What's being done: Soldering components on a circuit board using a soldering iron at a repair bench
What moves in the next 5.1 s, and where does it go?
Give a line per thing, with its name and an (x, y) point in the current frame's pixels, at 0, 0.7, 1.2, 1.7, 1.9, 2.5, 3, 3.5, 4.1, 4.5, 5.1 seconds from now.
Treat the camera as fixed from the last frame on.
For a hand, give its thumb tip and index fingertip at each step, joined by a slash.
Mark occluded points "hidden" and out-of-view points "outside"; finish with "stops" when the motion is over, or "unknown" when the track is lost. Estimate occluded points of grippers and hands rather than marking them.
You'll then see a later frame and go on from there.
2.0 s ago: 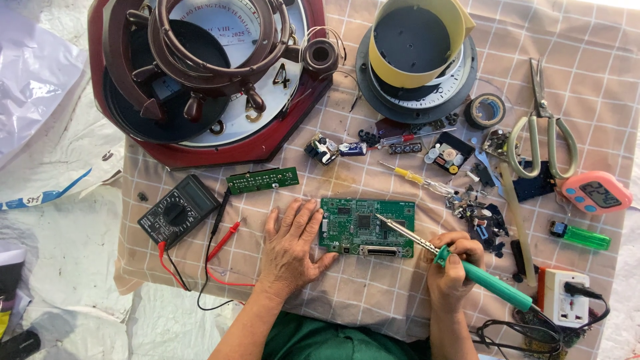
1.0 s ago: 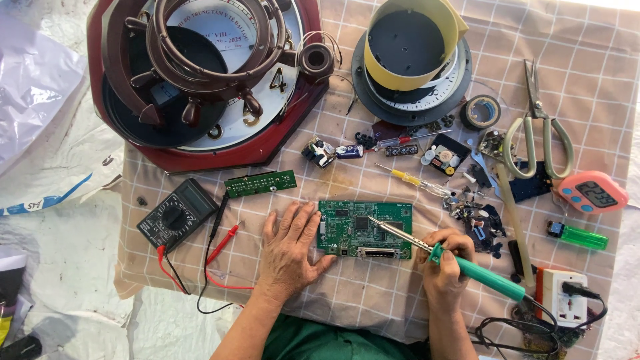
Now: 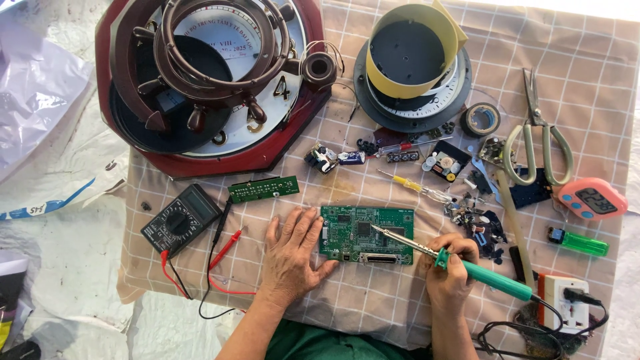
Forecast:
green-handled soldering iron: (459, 266) (459, 263) (465, 267) (470, 259) (469, 264) (466, 276) (467, 273) (468, 267) (471, 267) (488, 279) (496, 276)
left hand: (338, 260)/(321, 218) (338, 260)/(321, 218) (336, 261)/(320, 220) (334, 274)/(318, 230) (333, 277)/(315, 234) (337, 275)/(322, 230) (340, 271)/(322, 228) (330, 267)/(313, 221) (329, 267)/(314, 221) (336, 269)/(334, 217) (334, 264)/(342, 217)
right hand: (450, 256)/(450, 253) (449, 255)/(448, 254) (455, 257)/(455, 257) (461, 245)/(459, 245) (462, 251)/(458, 251) (456, 265)/(444, 260) (456, 263)/(448, 257) (460, 260)/(452, 249) (464, 258)/(455, 251) (483, 268)/(474, 264) (490, 265)/(481, 265)

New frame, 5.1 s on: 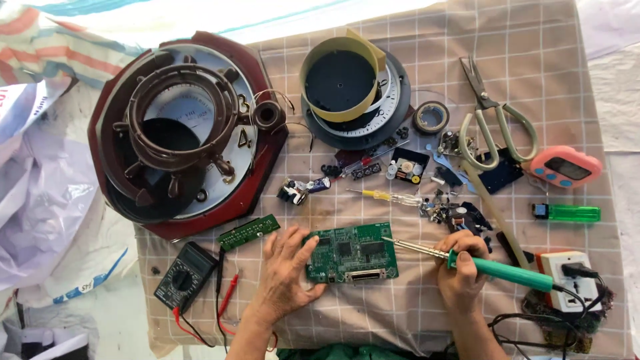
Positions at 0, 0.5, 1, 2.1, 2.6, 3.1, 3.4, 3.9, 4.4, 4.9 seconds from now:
green-handled soldering iron: (471, 264) (464, 264) (473, 275) (478, 275) (460, 267) (458, 270) (458, 274) (459, 277) (455, 277) (453, 281)
large green circuit board: (351, 253) (349, 252) (349, 252) (341, 265) (343, 263) (338, 260) stops
left hand: (323, 283)/(315, 239) (350, 344)/(349, 306) (343, 309)/(341, 281) (335, 297)/(316, 254) (335, 292)/(319, 250) (323, 301)/(291, 248) (320, 295)/(294, 252) stops
right hand: (461, 254)/(456, 256) (456, 253)/(453, 255) (463, 262)/(458, 264) (469, 266)/(461, 267) (448, 256)/(445, 259) (453, 266)/(445, 259) (448, 267)/(443, 265) (450, 269)/(446, 267) (446, 268)/(441, 268) (445, 273)/(441, 270)

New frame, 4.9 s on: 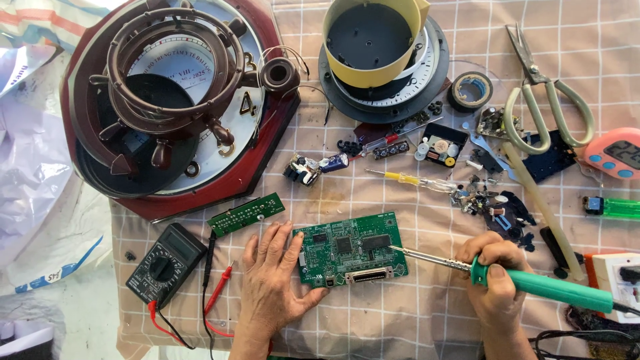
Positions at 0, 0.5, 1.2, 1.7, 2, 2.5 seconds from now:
green-handled soldering iron: (501, 277) (507, 274) (505, 273) (509, 276) (493, 276) (482, 272)
right hand: (491, 267)/(482, 264) (494, 264)/(488, 264) (494, 264)/(484, 265) (497, 264)/(487, 267) (480, 266)/(471, 267) (470, 265)/(461, 264)

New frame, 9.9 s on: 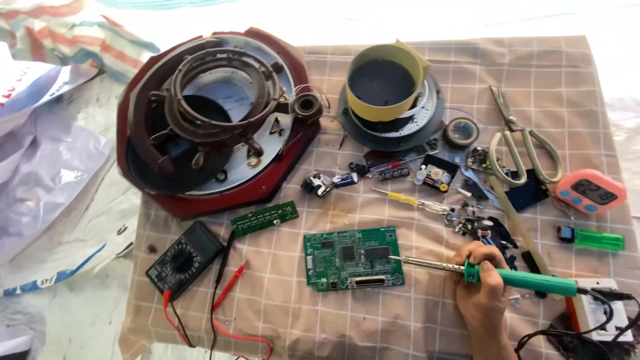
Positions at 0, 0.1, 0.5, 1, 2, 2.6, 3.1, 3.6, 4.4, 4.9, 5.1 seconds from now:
green-handled soldering iron: (490, 275) (492, 277) (492, 286) (490, 281) (490, 281) (498, 286) (493, 286) (492, 287) (487, 286) (478, 286) (478, 286)
right hand: (479, 264)/(473, 265) (482, 267)/(475, 268) (482, 274)/(475, 276) (483, 271)/(475, 273) (480, 273)/(481, 270) (486, 277)/(486, 275) (484, 277)/(483, 277) (483, 278)/(481, 277) (477, 278)/(476, 278) (468, 279)/(468, 280) (467, 279)/(467, 280)

